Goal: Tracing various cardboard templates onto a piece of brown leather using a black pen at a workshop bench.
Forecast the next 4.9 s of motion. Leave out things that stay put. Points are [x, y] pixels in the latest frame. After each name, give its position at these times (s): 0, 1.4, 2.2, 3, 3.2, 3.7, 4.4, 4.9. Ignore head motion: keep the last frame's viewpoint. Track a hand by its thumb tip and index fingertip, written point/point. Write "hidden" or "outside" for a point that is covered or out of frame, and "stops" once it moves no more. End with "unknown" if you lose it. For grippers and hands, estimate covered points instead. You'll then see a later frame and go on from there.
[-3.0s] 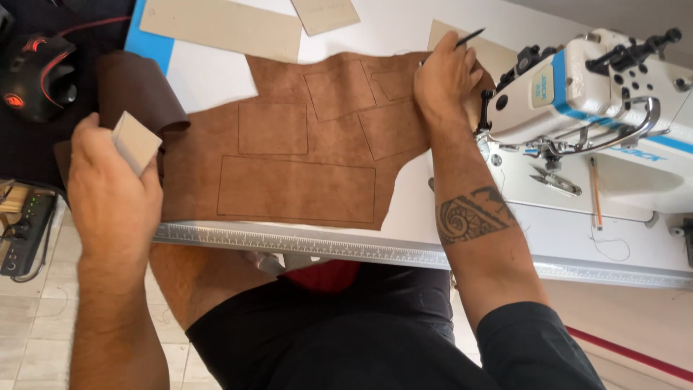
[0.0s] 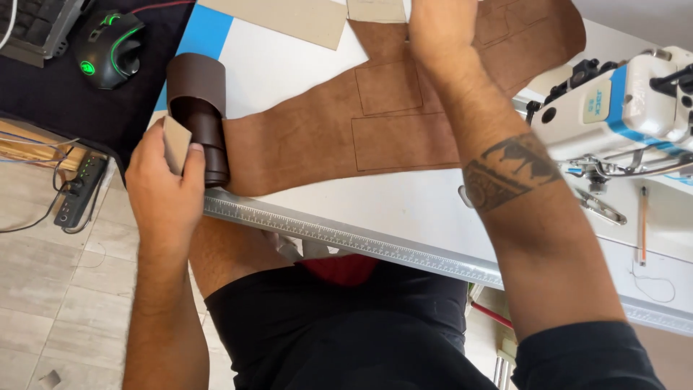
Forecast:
small rectangular cardboard template: [177, 144] [147, 153] [317, 147] [331, 152] [331, 152] [329, 153] stops
black pen with white end: hidden [410, 96] [411, 92] [411, 92] [410, 92] [415, 90] [374, 95] [367, 100]
left hand: [192, 145]/[162, 118] [185, 146]/[135, 118] [321, 168]/[325, 124] [336, 167]/[337, 154] [336, 167]/[337, 155] [337, 162]/[337, 153] [343, 172]/[349, 155] [347, 179]/[350, 155]
right hand: [429, 29]/outside [382, 118]/[402, 116] [381, 118]/[402, 115] [380, 118]/[401, 113] [381, 119]/[402, 114] [401, 95]/[391, 84] [358, 106]/[365, 116] [352, 111]/[359, 119]

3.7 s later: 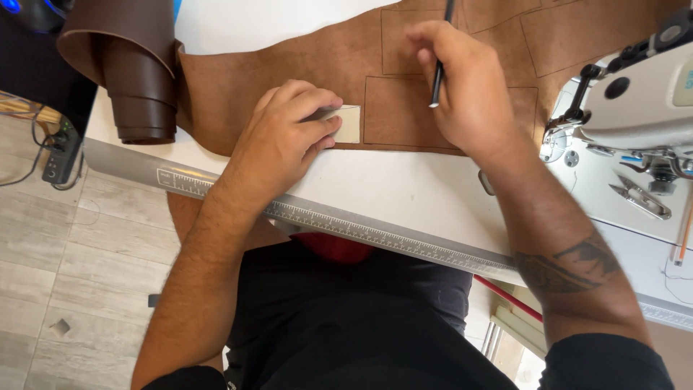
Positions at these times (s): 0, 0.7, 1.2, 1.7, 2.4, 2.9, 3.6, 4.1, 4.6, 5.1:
black pen with white end: [443, 46] [388, 50] [378, 55] [361, 63] [353, 78] [354, 82] [378, 73] [378, 72] [384, 67] [428, 88]
left hand: [336, 135]/[337, 124] [344, 149]/[352, 128] [348, 156]/[353, 128] [342, 155]/[352, 127] [339, 152]/[352, 127] stops
right hand: [423, 51]/[411, 35] [366, 65]/[374, 77] [358, 70]/[367, 81] [347, 81]/[357, 85] [342, 96]/[355, 100] [341, 103]/[355, 104] [361, 76]/[380, 93] [366, 67]/[394, 85] [370, 62]/[397, 82] [383, 90]/[393, 90]

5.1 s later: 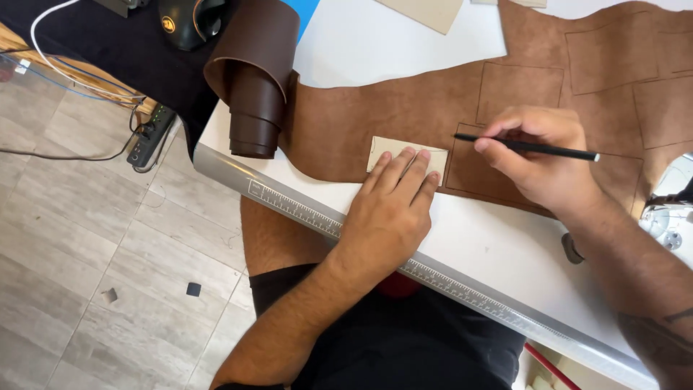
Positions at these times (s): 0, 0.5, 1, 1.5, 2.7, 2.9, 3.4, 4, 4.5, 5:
black pen with white end: [525, 146] [526, 157] [518, 158] [516, 158] [443, 136] [430, 132] [432, 130] [408, 94] [401, 96] [397, 112]
right hand: [475, 140]/[487, 142] [477, 148]/[485, 154] [469, 151]/[477, 155] [470, 150]/[478, 154] [401, 136]/[406, 136] [387, 132]/[392, 134] [390, 129]/[393, 130] [381, 110]/[382, 116] [373, 113]/[378, 114] [370, 133]/[373, 140]

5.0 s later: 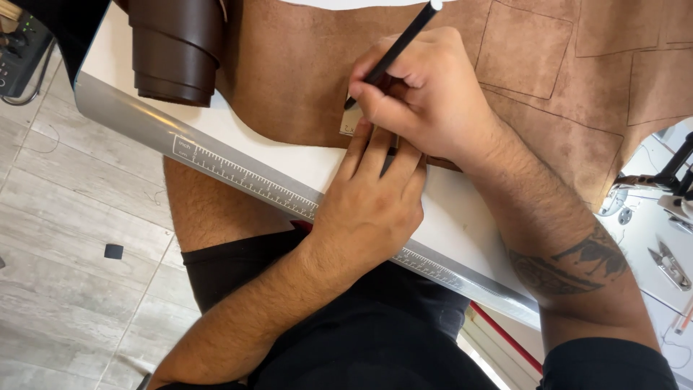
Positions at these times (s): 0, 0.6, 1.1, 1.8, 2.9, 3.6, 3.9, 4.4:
black pen with white end: [392, 55] [391, 56] [433, 33] [510, 119] [495, 124] [458, 156] [444, 168] [406, 167]
left hand: [405, 174]/[424, 144] [419, 192]/[423, 138] [414, 189]/[423, 136] [396, 140]/[406, 147] [399, 138]/[405, 146] [375, 129]/[374, 134] [375, 115]/[369, 124] [365, 108]/[364, 118]
right hand: [353, 82]/[356, 92] [350, 85]/[355, 95] [409, 32]/[409, 38] [464, 126]/[459, 140] [446, 133]/[450, 146] [408, 159]/[415, 150] [394, 166]/[403, 157] [366, 162]/[367, 155]

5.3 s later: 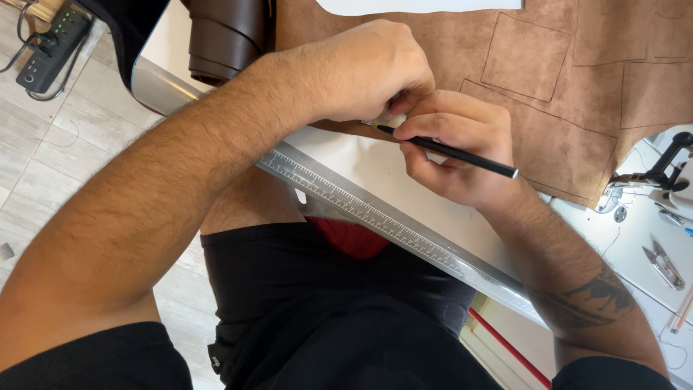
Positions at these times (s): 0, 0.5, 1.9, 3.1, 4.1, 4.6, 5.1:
small rectangular cardboard template: [408, 113] [408, 113] [408, 113] [408, 113] [420, 84] [417, 67] [422, 68]
black pen with white end: [446, 151] [419, 128] [577, 143] [414, 74] [563, 144] [560, 146] [558, 145]
left hand: [383, 102]/[386, 115] [380, 98]/[387, 105] [418, 163]/[426, 128] [459, 230]/[426, 140] [398, 108]/[419, 83] [401, 81]/[408, 71] [410, 81]/[412, 73]
right hand: [399, 134]/[399, 137] [383, 123]/[385, 117] [531, 132]/[532, 131] [389, 95]/[383, 108] [529, 134]/[532, 129] [529, 133]/[530, 131] [528, 133]/[526, 132]

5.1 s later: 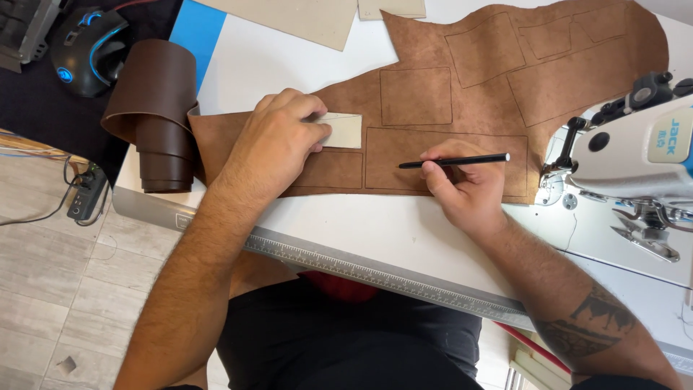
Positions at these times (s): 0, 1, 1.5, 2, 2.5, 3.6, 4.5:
black pen with white end: [454, 161] [452, 161] [411, 106] [378, 62] [371, 60] [360, 81] [362, 90]
left hand: [324, 143]/[325, 136] [325, 143]/[325, 142] [338, 148]/[333, 147] [369, 181]/[354, 138] stops
right hand: [426, 158]/[424, 157] [424, 157]/[423, 157] [389, 120]/[389, 132] [365, 75]/[372, 91] [360, 77]/[373, 90] [351, 96]/[367, 104] [348, 106]/[360, 118]

